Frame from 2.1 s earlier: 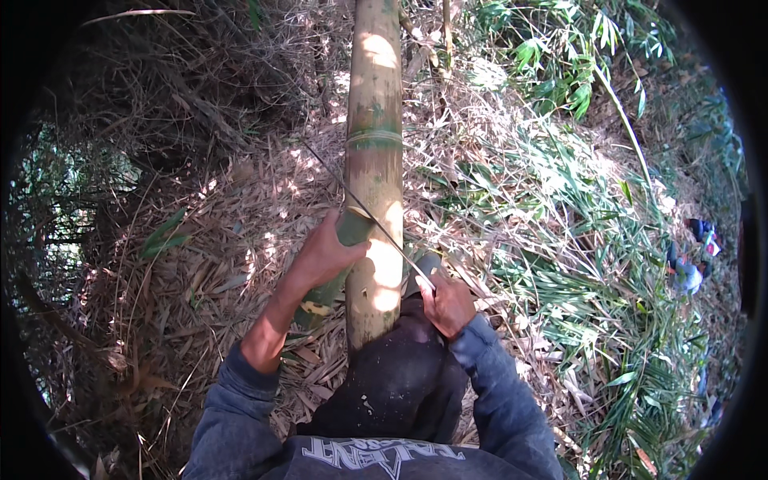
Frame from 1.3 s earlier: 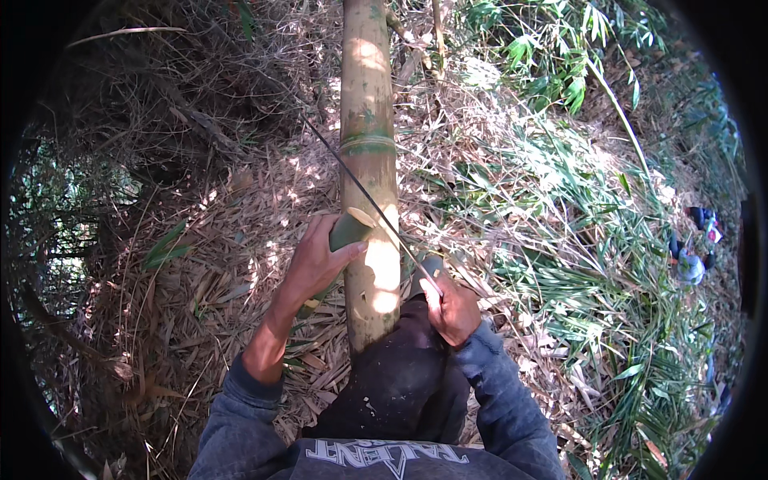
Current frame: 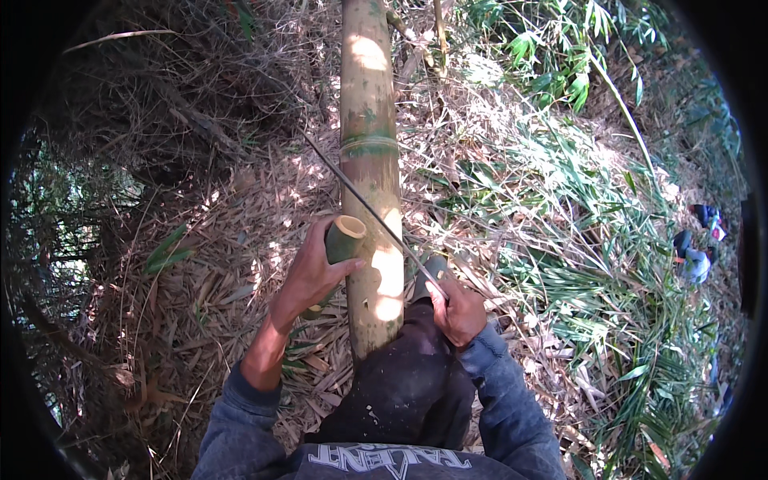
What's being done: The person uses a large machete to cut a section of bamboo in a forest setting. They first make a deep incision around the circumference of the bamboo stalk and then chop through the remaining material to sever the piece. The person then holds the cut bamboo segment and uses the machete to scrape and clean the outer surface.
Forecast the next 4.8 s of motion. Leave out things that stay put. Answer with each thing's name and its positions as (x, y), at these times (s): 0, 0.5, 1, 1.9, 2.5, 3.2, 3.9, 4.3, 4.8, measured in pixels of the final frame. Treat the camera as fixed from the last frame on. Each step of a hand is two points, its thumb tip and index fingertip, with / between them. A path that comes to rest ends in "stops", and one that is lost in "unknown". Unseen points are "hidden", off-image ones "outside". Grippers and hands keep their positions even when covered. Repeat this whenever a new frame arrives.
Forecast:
machete with wooden handle: (377, 217) (347, 209) (370, 222) (342, 198) (361, 184) (368, 215) (374, 221) (396, 224) (592, 365)
short green bamboo segment: (332, 262) (341, 253) (345, 253) (335, 259) (331, 264) (335, 259) (342, 256) (340, 257) (441, 474)
left hand: (360, 259)/(342, 220) (363, 249)/(345, 221) (365, 250)/(345, 224) (367, 248)/(345, 223) (364, 248)/(347, 223) (361, 248)/(346, 220) (363, 252)/(343, 220) (359, 263)/(337, 225) outside/(470, 452)
right hand: (431, 292)/(437, 284) (413, 299)/(418, 286) (427, 293)/(429, 283) (414, 295)/(419, 290) (421, 283)/(430, 290) (419, 286)/(429, 293) (420, 288)/(429, 288) (427, 292)/(434, 296) (525, 424)/(512, 405)

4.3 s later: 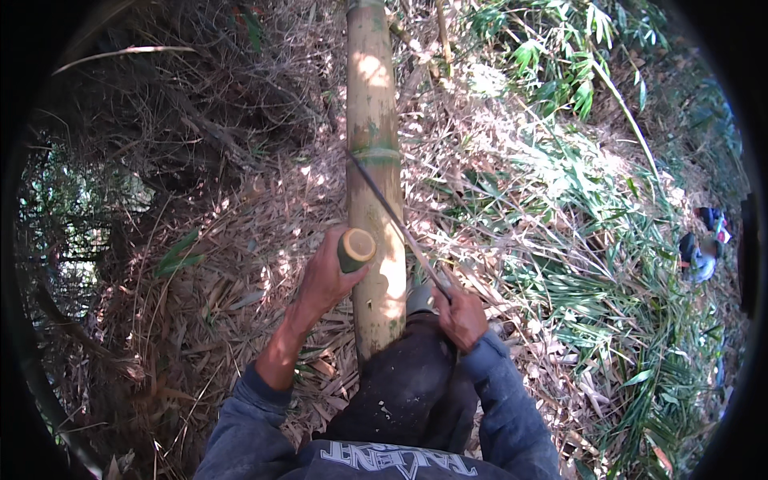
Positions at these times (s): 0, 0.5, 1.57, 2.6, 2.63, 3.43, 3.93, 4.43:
machete with wooden handle: (402, 228) (586, 357) (540, 474) (524, 468) (525, 465) (596, 441) outside (581, 418)
short green bamboo segment: (349, 258) (433, 442) outside (495, 478) (493, 475) (498, 475) outside outside
left hand: (367, 264)/(347, 228) (452, 468)/(456, 413) outside outside/(529, 471) outside/(530, 466) outside/(523, 469) outside outside
right hand: (432, 292)/(438, 297) (522, 416)/(510, 399) outside/(491, 463) outside/(487, 462) outside/(486, 462) outside/(524, 471) outside (561, 445)/(553, 444)

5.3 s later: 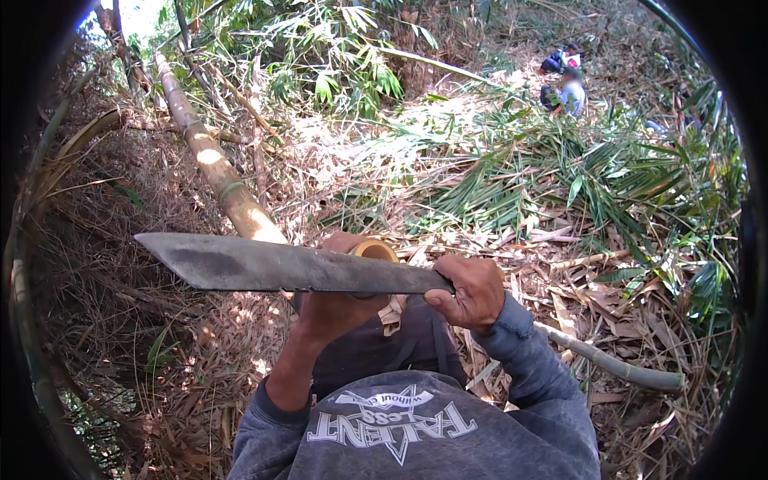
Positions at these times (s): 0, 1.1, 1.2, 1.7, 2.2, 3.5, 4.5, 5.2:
machete with wooden handle: (324, 271) (320, 288) (389, 227) (331, 266) (343, 272) (431, 217) (409, 216) (315, 303)
short green bamboo segment: (370, 264) (361, 266) (346, 282) (368, 265) (364, 269) (337, 286) (349, 292) (352, 284)
left hand: (391, 285)/(378, 253) (383, 299)/(373, 261) (377, 309)/(360, 261) (389, 299)/(383, 263) (384, 300)/(375, 266) (374, 323)/(345, 262) (380, 325)/(350, 264) (373, 321)/(362, 284)
right hand: (415, 298)/(442, 279) (418, 293)/(435, 272) (441, 262)/(451, 255) (429, 292)/(448, 277) (429, 284)/(443, 270) (469, 262)/(475, 273) (452, 276)/(455, 276) (410, 300)/(428, 286)

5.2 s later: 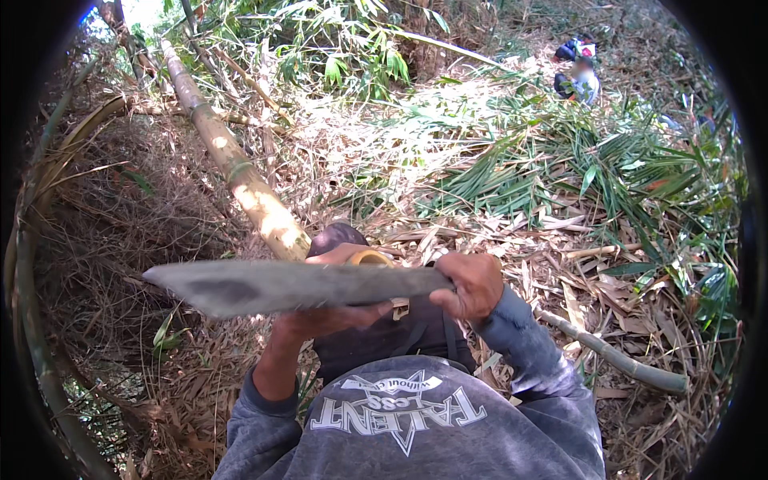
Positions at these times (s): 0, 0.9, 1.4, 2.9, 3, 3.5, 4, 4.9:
machete with wooden handle: (326, 286) (413, 154) (455, 178) (451, 154) (467, 229) (365, 265) (360, 276) (356, 283)
short green bamboo segment: (365, 266) (381, 268) (392, 298) (379, 277) (375, 281) (367, 293) (360, 295) (361, 302)
left hand: (386, 306)/(376, 267) (411, 270)/(388, 217) (420, 291)/(416, 245) (413, 254)/(396, 229) (412, 254)/(395, 233) (358, 272)/(390, 242) (368, 285)/(385, 243) (351, 291)/(388, 247)
right hand: (424, 285)/(443, 271) (407, 255)/(406, 248) (429, 271)/(417, 248) (453, 232)/(446, 227) (458, 241)/(457, 226) (464, 267)/(451, 231) (463, 268)/(447, 234) (440, 298)/(467, 265)

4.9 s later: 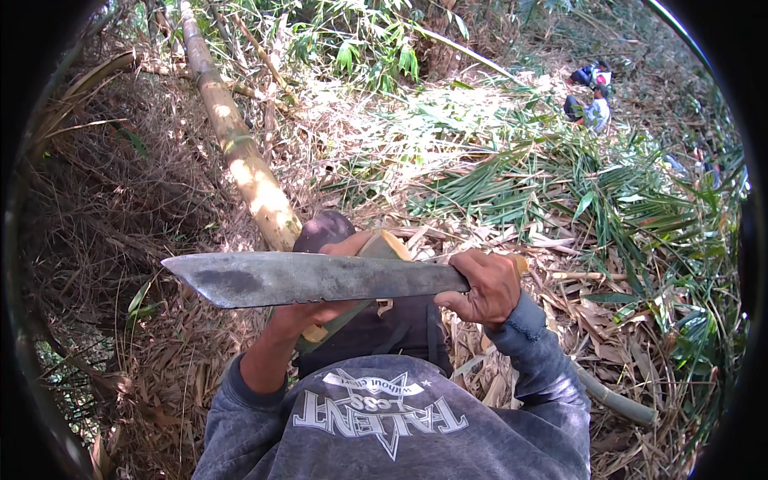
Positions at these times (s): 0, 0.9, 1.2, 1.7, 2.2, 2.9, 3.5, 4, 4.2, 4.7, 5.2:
machete with wooden handle: (342, 277) (381, 234) (340, 280) (361, 267) (351, 272) (335, 280) (495, 207) (342, 262) (336, 274) (383, 254) (500, 207)
short green bamboo segment: (348, 300) (349, 294) (341, 306) (338, 304) (330, 287) (337, 307) (322, 278) (339, 295) (337, 300) (336, 294) (315, 292)
left hand: (341, 289)/(381, 245) (383, 279)/(380, 241) (369, 294)/(382, 245) (347, 309)/(372, 244) (363, 261)/(359, 238) (356, 297)/(371, 256) (363, 260)/(348, 237) (369, 280)/(371, 243) (366, 291)/(363, 235) (370, 267)/(374, 250) (338, 258)/(345, 244)
right hand: (427, 303)/(457, 273) (453, 278)/(471, 271) (425, 304)/(457, 277) (433, 286)/(456, 264) (504, 261)/(502, 271) (416, 301)/(442, 269) (516, 246)/(517, 263) (424, 291)/(454, 266) (417, 298)/(447, 267) (447, 279)/(467, 266) (515, 261)/(510, 272)

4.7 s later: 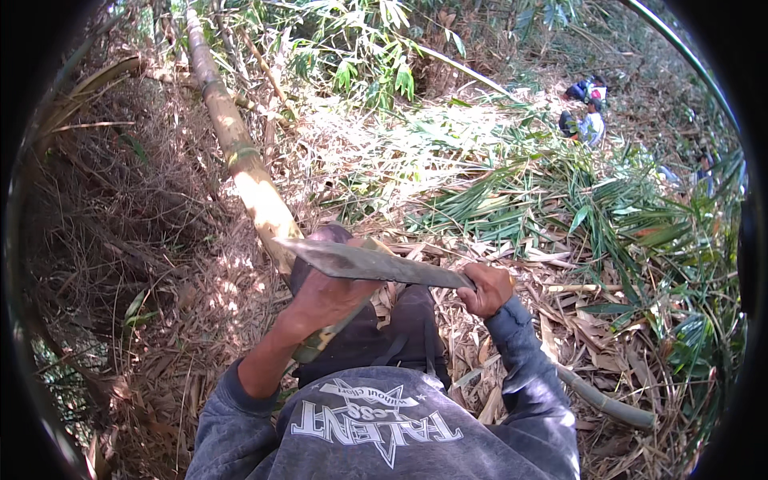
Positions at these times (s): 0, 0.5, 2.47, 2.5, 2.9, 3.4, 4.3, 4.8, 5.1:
machete with wooden handle: (386, 266) (499, 222) (456, 244) (434, 241) (302, 290) (306, 252) (334, 235) (303, 248) (441, 209)
short green bamboo segment: (343, 302) (324, 300) (338, 287) (341, 287) (348, 273) (348, 273) (349, 262) (349, 262) (321, 267)
left hand: (376, 277)/(381, 261) (349, 266)/(353, 254) (370, 266)/(368, 244) (372, 269)/(369, 243) (382, 264)/(349, 221) (368, 275)/(347, 231) (377, 261)/(351, 229) (379, 269)/(359, 239) (357, 266)/(318, 228)
right hand: (449, 290)/(467, 278) (513, 273)/(508, 284) (488, 286)/(489, 294) (478, 289)/(484, 290) (395, 320)/(419, 284) (386, 303)/(416, 278) (404, 287)/(426, 282) (387, 295)/(414, 281) (453, 259)/(456, 264)

